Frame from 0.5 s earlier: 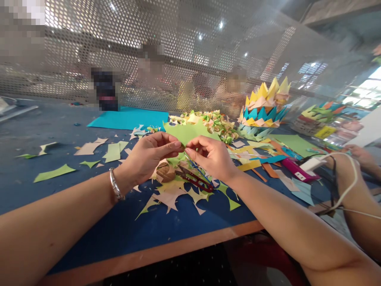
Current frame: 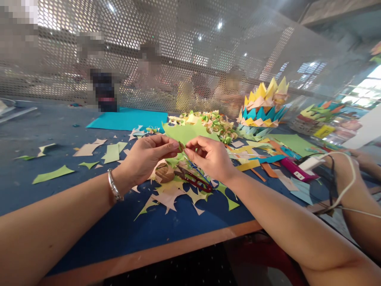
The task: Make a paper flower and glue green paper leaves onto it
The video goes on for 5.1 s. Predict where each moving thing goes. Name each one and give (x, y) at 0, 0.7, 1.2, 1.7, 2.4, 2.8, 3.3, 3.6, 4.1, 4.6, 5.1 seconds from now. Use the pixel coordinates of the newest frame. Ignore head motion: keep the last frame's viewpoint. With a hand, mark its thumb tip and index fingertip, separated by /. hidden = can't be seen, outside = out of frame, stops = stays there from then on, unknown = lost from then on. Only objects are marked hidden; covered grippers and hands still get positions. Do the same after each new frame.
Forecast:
small paper flower with green leaves: (181, 147) (182, 149) (181, 147) (177, 147) (176, 146) (180, 149) (174, 143) (174, 141) (172, 140) (177, 147) (178, 151)
blue hot glue gun: hidden hidden hidden hidden hidden hidden (220, 159) (220, 158) (234, 146) (239, 140) (223, 150)
left hand: (181, 145)/(177, 148) (183, 146)/(177, 148) (184, 151)/(178, 144) (179, 149)/(175, 144) (176, 147)/(172, 141) (178, 152)/(174, 140) (175, 145)/(168, 136) (173, 144)/(168, 135) (171, 143)/(165, 136) (176, 149)/(171, 144) (177, 152)/(173, 152)
right hand: (185, 152)/(187, 153) (183, 154)/(185, 154) (183, 153)/(185, 153) (181, 154)/(184, 154) (184, 153)/(186, 154) (188, 151)/(191, 155) (214, 147)/(218, 151) (224, 165)/(228, 164) (234, 151)/(235, 154) (241, 144)/(233, 145) (216, 164)/(226, 178)

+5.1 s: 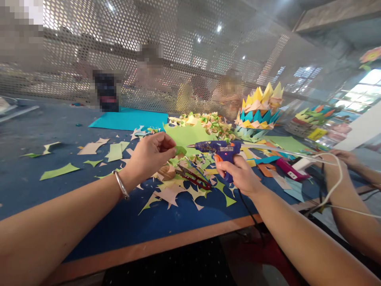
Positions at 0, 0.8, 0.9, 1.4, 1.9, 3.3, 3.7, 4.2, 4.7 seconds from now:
blue hot glue gun: (221, 149) (216, 155) (216, 155) (216, 155) (216, 155) (206, 153) stops
left hand: (179, 151)/(175, 151) (180, 156)/(177, 158) (179, 156)/(177, 158) (178, 157)/(177, 158) (178, 157)/(177, 159) (180, 154)/(180, 155) (180, 148)/(178, 154) (184, 155)/(181, 158) (181, 150)/(178, 156)
right hand: (215, 163)/(224, 176) (211, 168)/(224, 177) (211, 168)/(223, 177) (212, 167)/(223, 176) (212, 167)/(224, 177) (207, 158)/(209, 160) (188, 158)/(191, 161) (187, 158)/(190, 161) (183, 154)/(188, 158)

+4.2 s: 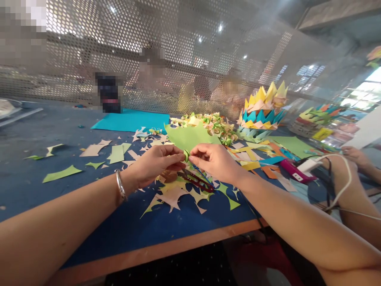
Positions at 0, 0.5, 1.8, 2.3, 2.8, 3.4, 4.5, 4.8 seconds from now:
red thread snips: (196, 179) (196, 179) (193, 175) (195, 173) (200, 159) (190, 152) (192, 143) (192, 134)
pale pink paper scrap: hidden hidden (166, 146) (164, 121) (171, 131) (172, 138) (169, 127) (182, 136)
left hand: (186, 157)/(184, 160) (183, 152)/(180, 158) (166, 142)/(165, 144) (157, 129)/(155, 131) (166, 136)/(161, 137) (172, 140)/(164, 139) (167, 134)/(159, 137) (176, 144)/(170, 146)
right hand: (189, 160)/(192, 163) (185, 156)/(191, 160) (194, 179)/(198, 180) (198, 182)/(201, 181) (200, 162)/(203, 163) (182, 158)/(188, 156) (184, 145)/(188, 147) (187, 138)/(191, 138)

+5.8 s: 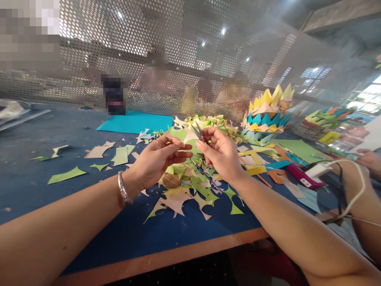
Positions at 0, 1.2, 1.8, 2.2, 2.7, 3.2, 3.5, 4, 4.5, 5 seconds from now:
red thread snips: (203, 137) (201, 143) (195, 147) stops
pale pink paper scrap: (190, 137) (188, 147) (183, 143) (177, 139) (177, 138) (178, 140) (178, 141) (178, 141) (178, 142) (179, 144)
left hand: (186, 142)/(179, 145) (194, 150)/(187, 152) (186, 141)/(178, 146) (187, 143)/(180, 147) (188, 143)/(180, 147) (187, 143)/(179, 147) (189, 146)/(179, 148) (188, 146)/(180, 150) (187, 148)/(180, 153) (189, 149)/(182, 154)
right hand: (195, 142)/(200, 137) (191, 151)/(198, 139) (187, 157)/(191, 151) (188, 155)/(191, 153) (189, 154)/(192, 154) (190, 154)/(193, 154) stops

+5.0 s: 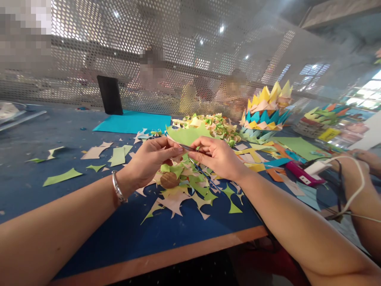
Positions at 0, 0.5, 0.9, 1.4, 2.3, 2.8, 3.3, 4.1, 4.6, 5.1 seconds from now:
pale pink paper scrap: (176, 144) (179, 151) (178, 150) (179, 151) stops
left hand: (186, 149)/(179, 153) (187, 152)/(180, 156) (182, 146)/(176, 140) (180, 144)/(173, 147) (184, 147)/(175, 151) (185, 148)/(177, 152) (186, 150)/(177, 154) stops

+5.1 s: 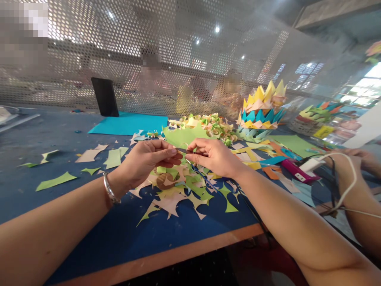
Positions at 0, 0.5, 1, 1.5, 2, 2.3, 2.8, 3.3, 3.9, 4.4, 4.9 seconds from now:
red thread snips: (188, 151) (188, 152) (188, 152) (188, 153) (189, 152) (193, 148) (196, 147) (196, 166) (191, 173) (192, 177) (192, 177)
thin pale pink paper strip: hidden hidden hidden hidden hidden hidden (165, 153) (168, 150) (171, 145) (176, 150) (180, 157)
left hand: (180, 150)/(175, 155) (180, 152)/(175, 156) (181, 154)/(175, 157) (181, 157)/(175, 159) (173, 152)/(169, 159) (152, 152)/(152, 153) (170, 159)/(164, 162) unknown
right hand: (185, 158)/(189, 158) (184, 159)/(188, 158) (185, 159)/(188, 159) (184, 161)/(187, 159) (185, 159)/(190, 159) (186, 158)/(191, 155) (188, 156)/(194, 152) (192, 172)/(200, 170) (184, 172)/(193, 168) (182, 161)/(181, 166) (183, 160)/(186, 162)

